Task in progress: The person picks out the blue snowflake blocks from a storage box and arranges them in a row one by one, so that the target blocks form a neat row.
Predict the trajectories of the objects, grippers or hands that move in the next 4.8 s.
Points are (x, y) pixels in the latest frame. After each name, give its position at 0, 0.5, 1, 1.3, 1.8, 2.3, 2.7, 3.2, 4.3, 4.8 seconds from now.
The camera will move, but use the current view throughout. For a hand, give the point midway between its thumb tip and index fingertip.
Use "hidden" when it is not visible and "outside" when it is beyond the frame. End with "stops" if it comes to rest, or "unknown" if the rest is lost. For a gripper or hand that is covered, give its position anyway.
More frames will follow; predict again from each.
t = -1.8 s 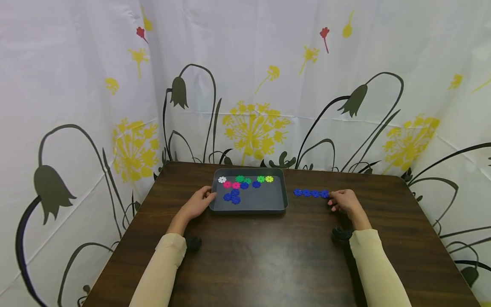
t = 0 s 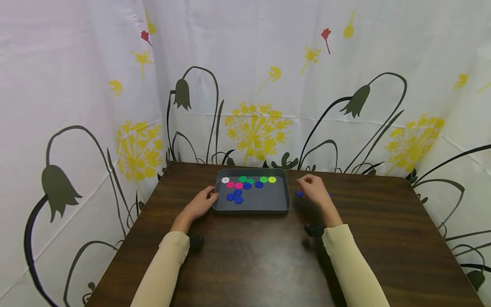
right hand: (287, 181) (244, 190) (233, 193) (233, 196) (231, 199) (231, 199) (231, 200) (231, 201) (232, 200) (235, 197)

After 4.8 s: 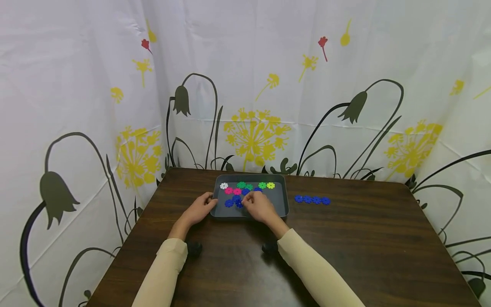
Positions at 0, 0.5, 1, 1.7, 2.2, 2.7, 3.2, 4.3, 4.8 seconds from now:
blue snowflake block: (239, 204) (244, 201) (249, 199) (261, 197) (272, 194) (289, 192) (304, 192) (335, 190) (339, 199)
right hand: (233, 202) (238, 200) (243, 198) (256, 196) (266, 194) (283, 193) (298, 192) (328, 191) (332, 200)

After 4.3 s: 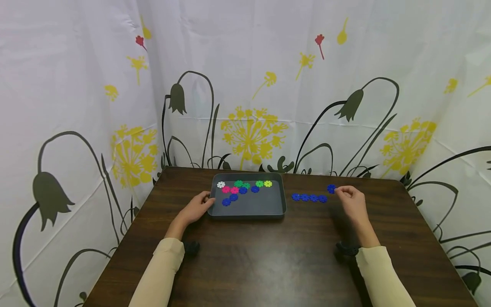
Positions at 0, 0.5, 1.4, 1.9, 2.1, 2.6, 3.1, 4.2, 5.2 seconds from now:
blue snowflake block: (331, 188) (336, 197) (332, 198) stops
right hand: (325, 189) (329, 198) (325, 197) (327, 195) (327, 195) (327, 195) (324, 193) (245, 192) (223, 199)

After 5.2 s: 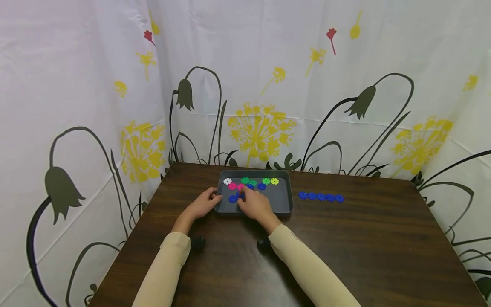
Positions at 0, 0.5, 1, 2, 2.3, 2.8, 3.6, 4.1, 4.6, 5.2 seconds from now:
blue snowflake block: (232, 199) (232, 199) (233, 201) (236, 203) (235, 203) (235, 202) (243, 196) (259, 194) (284, 189) (308, 185)
right hand: (229, 196) (227, 197) (226, 198) (228, 202) (228, 202) (230, 200) (239, 196) (252, 194) (278, 189) (303, 187)

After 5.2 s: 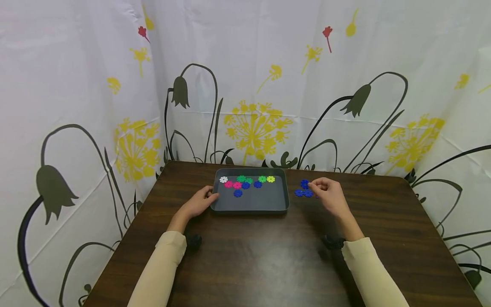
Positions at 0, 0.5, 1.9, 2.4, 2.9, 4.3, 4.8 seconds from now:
blue snowflake block: (305, 183) (327, 186) (348, 194) (345, 196) stops
right hand: (299, 185) (321, 187) (340, 194) (337, 196) (337, 194) (283, 175) (241, 189)

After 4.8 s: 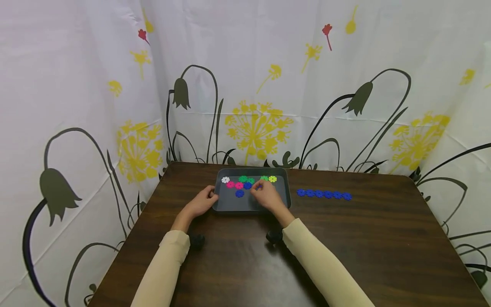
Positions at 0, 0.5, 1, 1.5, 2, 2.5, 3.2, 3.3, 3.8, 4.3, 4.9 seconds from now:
blue snowflake block: (239, 194) (239, 194) (240, 194) (241, 194) (242, 193) (242, 195) (247, 199) (248, 198) (260, 193) (279, 193) (298, 189)
right hand: (243, 190) (236, 192) (232, 192) (234, 193) (236, 192) (238, 195) (242, 199) (243, 199) (255, 195) (273, 193) (292, 191)

